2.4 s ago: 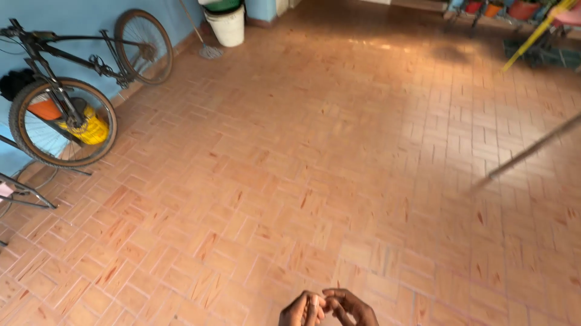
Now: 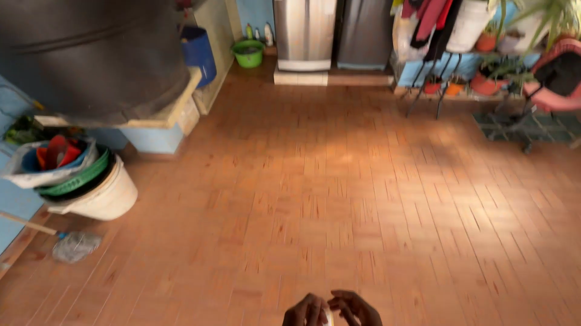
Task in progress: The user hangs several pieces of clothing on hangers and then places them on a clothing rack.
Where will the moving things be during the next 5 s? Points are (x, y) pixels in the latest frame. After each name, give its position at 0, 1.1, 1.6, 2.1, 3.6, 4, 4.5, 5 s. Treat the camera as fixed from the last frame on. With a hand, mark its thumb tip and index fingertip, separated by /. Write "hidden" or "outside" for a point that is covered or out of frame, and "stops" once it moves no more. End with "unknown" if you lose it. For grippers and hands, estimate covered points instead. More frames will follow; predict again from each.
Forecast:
left hand: (316, 293)/(321, 306) (309, 141)/(313, 154) (301, 112)/(307, 119) (290, 80)/(296, 88) (314, 41)/(315, 50) (322, 35)/(321, 44) (335, 17)/(333, 23) outside
right hand: (342, 305)/(337, 297) (327, 169)/(325, 169) (317, 121)/(314, 121) (305, 88)/(303, 90) (323, 52)/(324, 54) (325, 55)/(327, 57) (330, 48)/(334, 48) outside

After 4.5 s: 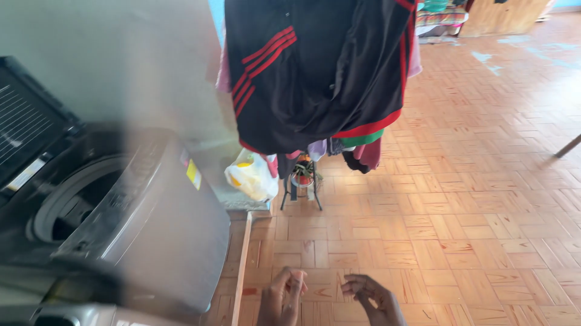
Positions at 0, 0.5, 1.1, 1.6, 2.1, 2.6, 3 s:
black red-striped jacket on hanger: (322, 63) (322, 63) (364, 145) (362, 151) (364, 130) (359, 162) (368, 249)
left hand: (297, 272)/(303, 278) (259, 189)/(254, 183) (248, 64)/(234, 39) (237, 60)/(231, 54) (209, 44)/(204, 36) (213, 90)/(208, 82) (235, 175)/(221, 162)
right hand: (356, 290)/(348, 279) (408, 202)/(402, 191) (477, 67)/(492, 35) (482, 49)/(484, 41) (469, 22)/(472, 13) (462, 76)/(461, 71) (497, 166)/(493, 161)

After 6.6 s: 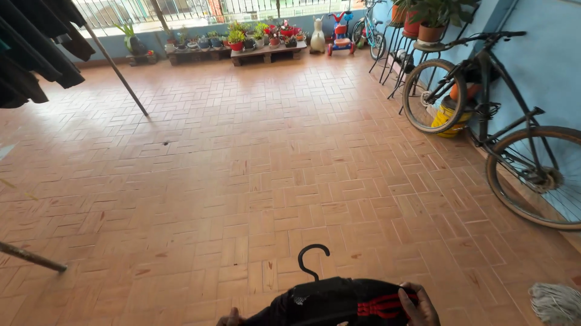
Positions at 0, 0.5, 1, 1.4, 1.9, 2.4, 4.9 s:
black red-striped jacket on hanger: (331, 306) (316, 222) (304, 166) (293, 128) (276, 98) (268, 84) (152, 46)
right hand: (404, 292)/(403, 286) (375, 212)/(375, 209) (348, 141)/(347, 140) (326, 100)/(324, 102) (307, 85)/(306, 86) (290, 64)/(289, 65) (155, 29)/(153, 29)

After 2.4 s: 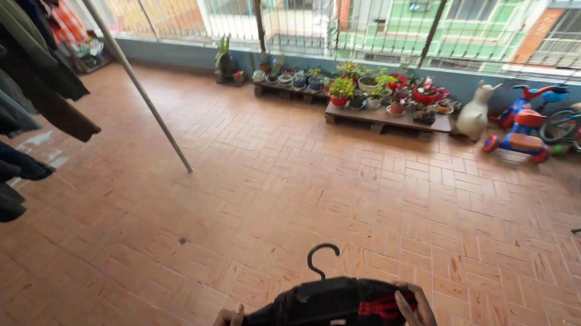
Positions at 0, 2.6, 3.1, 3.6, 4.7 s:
black red-striped jacket on hanger: (331, 306) (200, 103) (146, 97) (115, 25) outside
right hand: (399, 293)/(398, 287) (213, 78)/(210, 77) (161, 79)/(153, 70) (132, 29)/(115, 14) outside

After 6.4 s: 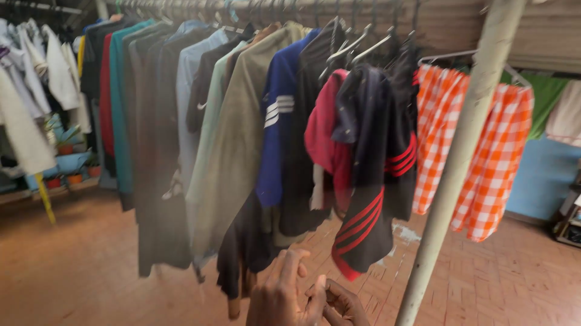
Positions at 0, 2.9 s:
right hand: (318, 302)/(312, 291) outside

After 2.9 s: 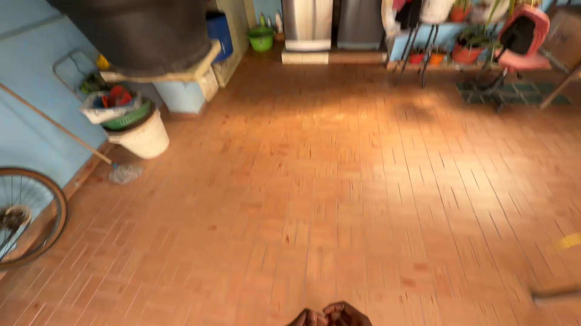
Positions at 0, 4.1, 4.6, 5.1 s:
right hand: (334, 309)/(329, 309) (317, 58)/(318, 60) (322, 52)/(324, 55) (329, 32)/(331, 34)

